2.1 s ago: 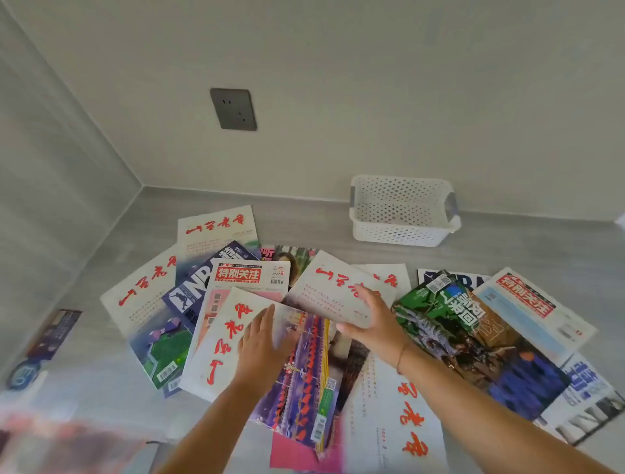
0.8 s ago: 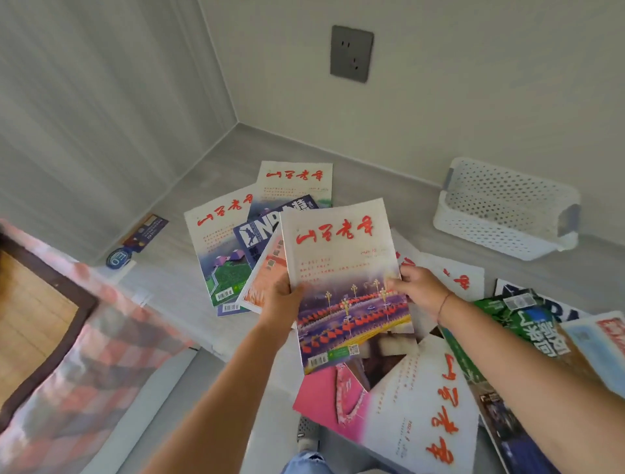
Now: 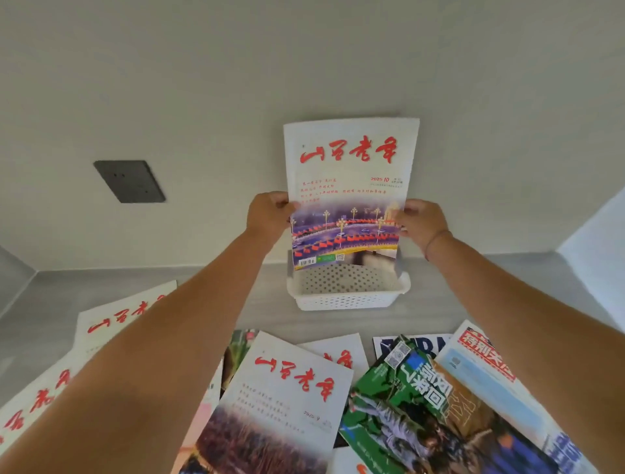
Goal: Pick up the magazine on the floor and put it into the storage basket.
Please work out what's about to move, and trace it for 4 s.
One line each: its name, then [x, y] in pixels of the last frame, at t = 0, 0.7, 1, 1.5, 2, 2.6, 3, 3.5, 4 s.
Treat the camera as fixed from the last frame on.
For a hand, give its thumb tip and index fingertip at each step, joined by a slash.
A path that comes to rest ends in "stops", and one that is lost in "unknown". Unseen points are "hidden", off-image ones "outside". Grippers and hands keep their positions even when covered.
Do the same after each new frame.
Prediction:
white and purple magazine with red calligraphy: [348, 193] [345, 216] [345, 216] [345, 215] [346, 216] [346, 216] [346, 216] hidden hidden
white magazine with autumn forest cover: [273, 420] [273, 420] [273, 420] [273, 420] [273, 420] [271, 448] [276, 440] [341, 240] [350, 222]
left hand: [295, 203]/[300, 204] [303, 219]/[300, 220] [302, 216]/[298, 221] [299, 214]/[293, 223] [264, 308]/[262, 317] [225, 416]/[227, 416] [237, 401]/[241, 400] [281, 249]/[286, 241] [307, 228]/[304, 227]
right hand: [389, 213]/[387, 210] [388, 219]/[383, 221] [389, 218]/[388, 224] [391, 221]/[387, 231] [367, 313]/[369, 304] [335, 444]/[350, 420] [329, 444]/[321, 443] [394, 253]/[392, 258] [393, 223]/[389, 224]

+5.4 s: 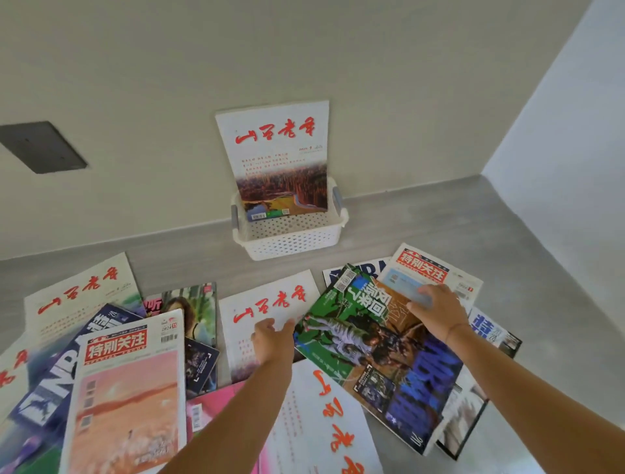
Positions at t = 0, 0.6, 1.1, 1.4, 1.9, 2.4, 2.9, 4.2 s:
green and black NBA Celtics magazine: [381, 354] [372, 357] [348, 309] [337, 271] [322, 228] [284, 145] [275, 159] [280, 162]
left hand: [290, 318]/[275, 319] [308, 340]/[305, 340] [297, 322]/[300, 310] [297, 293]/[290, 294] [273, 217]/[280, 229] [236, 162]/[237, 156] [239, 171]/[236, 175] [233, 169]/[235, 173]
right hand: [410, 301]/[416, 291] [407, 326]/[413, 325] [403, 281]/[390, 280] [389, 272]/[388, 273] [373, 246]/[366, 235] [337, 163]/[335, 162] [325, 168]/[320, 173] [330, 167]/[326, 180]

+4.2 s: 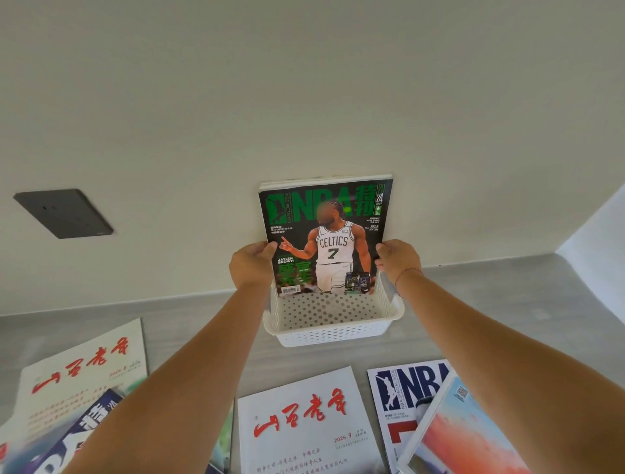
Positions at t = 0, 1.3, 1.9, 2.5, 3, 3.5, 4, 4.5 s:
green and black NBA Celtics magazine: [326, 237] [324, 257] [324, 257] [324, 257] hidden hidden hidden hidden
white and pink magazine with orange calligraphy: hidden outside outside [360, 301] [330, 251] stops
Special Focus magazine with blue sky and red sunset: [469, 435] [469, 435] [469, 435] [469, 435] [469, 435] [469, 435] [469, 435] [480, 451]
left hand: [271, 240]/[272, 243] outside [330, 455]/[328, 449] [288, 287]/[290, 279] [276, 249]/[274, 245] [267, 260]/[280, 258] [281, 267]/[273, 263] [407, 385]/[416, 385]
right hand: [381, 242]/[375, 256] outside outside [425, 305]/[420, 294] [385, 249]/[376, 246] [375, 252]/[383, 239] [406, 264]/[398, 255] [563, 466]/[561, 452]

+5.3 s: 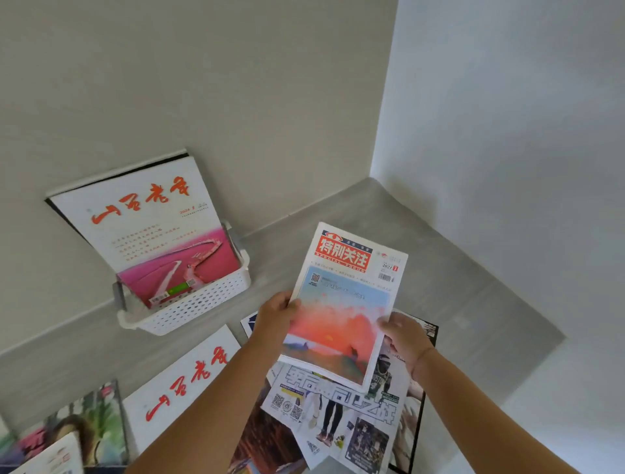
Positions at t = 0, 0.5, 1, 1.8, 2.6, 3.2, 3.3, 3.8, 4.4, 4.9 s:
Special Focus magazine with blue sky and red sunset: [342, 306] [203, 214] [145, 237] [132, 239] [140, 261] [140, 261] [140, 261] [140, 261] [140, 261] hidden
white NBA magazine with several players: [342, 401] [342, 401] [342, 401] [342, 401] [342, 401] [348, 374] [348, 372] [313, 314] [157, 205] [160, 237]
left hand: [298, 302]/[305, 296] [163, 247]/[166, 243] [119, 269]/[121, 263] [112, 273]/[116, 267] [235, 327]/[233, 323] [302, 349]/[298, 352] [305, 349]/[306, 348] [254, 309]/[256, 307] [99, 249]/[98, 245] [112, 277]/[114, 274]
right hand: [379, 321]/[375, 327] [268, 219]/[263, 221] [215, 231]/[213, 241] [212, 232]/[207, 226] [337, 311]/[338, 297] [411, 379]/[409, 375] [413, 380]/[403, 371] [358, 323]/[352, 312] [212, 193]/[202, 184] [208, 223]/[199, 219]

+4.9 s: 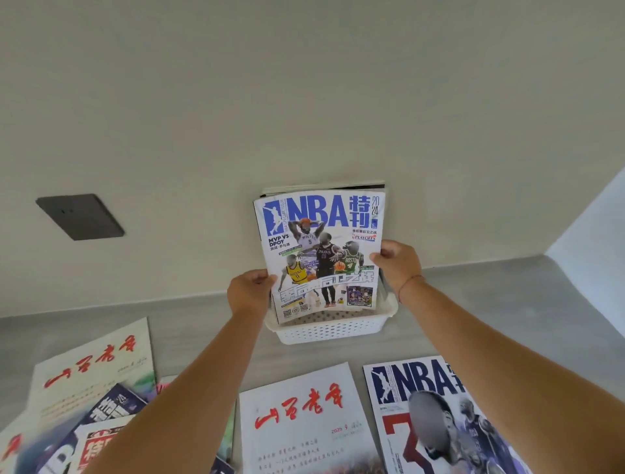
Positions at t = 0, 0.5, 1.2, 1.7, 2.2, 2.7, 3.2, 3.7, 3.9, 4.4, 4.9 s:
white NBA magazine with several players: [323, 254] [327, 252] [327, 254] [331, 267] [331, 267] [331, 267] [331, 267] [331, 267] [331, 267] hidden hidden
white NBA magazine with large number 3: [439, 430] [439, 430] [439, 430] [439, 430] [435, 444] [443, 441] [395, 338] [330, 230] [318, 233] [329, 255] [327, 252]
left hand: [273, 276]/[275, 273] [273, 269]/[276, 265] [278, 267]/[281, 273] [334, 390]/[330, 377] [390, 445]/[389, 449] [405, 448]/[407, 431] [348, 361]/[355, 345] [282, 237]/[281, 236] [270, 248]/[272, 248] [281, 258]/[272, 254] [273, 264]/[278, 252]
right hand: [371, 256]/[364, 249] [379, 254]/[372, 251] [375, 266]/[370, 255] [458, 379]/[457, 359] outside/[529, 457] outside [470, 378]/[481, 392] [385, 238]/[389, 247] [371, 237]/[369, 243] [380, 262]/[383, 254] [365, 260]/[369, 244]

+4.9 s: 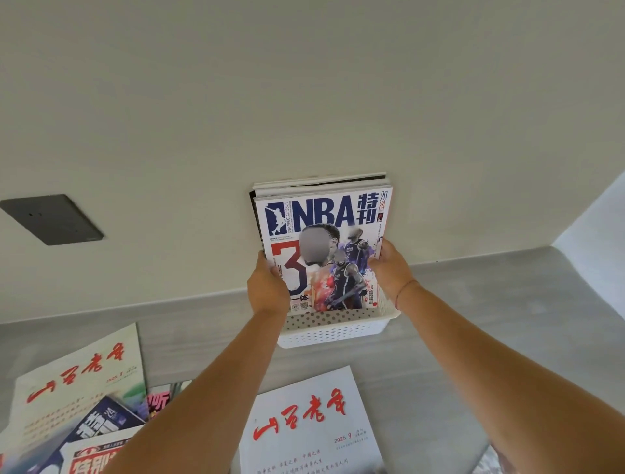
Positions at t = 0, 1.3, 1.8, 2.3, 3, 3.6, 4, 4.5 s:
white NBA magazine with large number 3: [325, 251] [278, 329] stops
Special Focus magazine with peach field cover: [98, 454] [98, 454] outside [194, 408] [327, 234] [321, 260] stops
left hand: [268, 265]/[272, 252] outside outside outside [268, 267]/[270, 258] [277, 277]/[270, 273] [266, 287]/[264, 281] [143, 429]/[138, 424]
right hand: [367, 258]/[370, 240] outside/[241, 458] outside outside [363, 255]/[364, 257] [369, 265]/[367, 260] [371, 270]/[371, 264] [247, 377]/[256, 371]

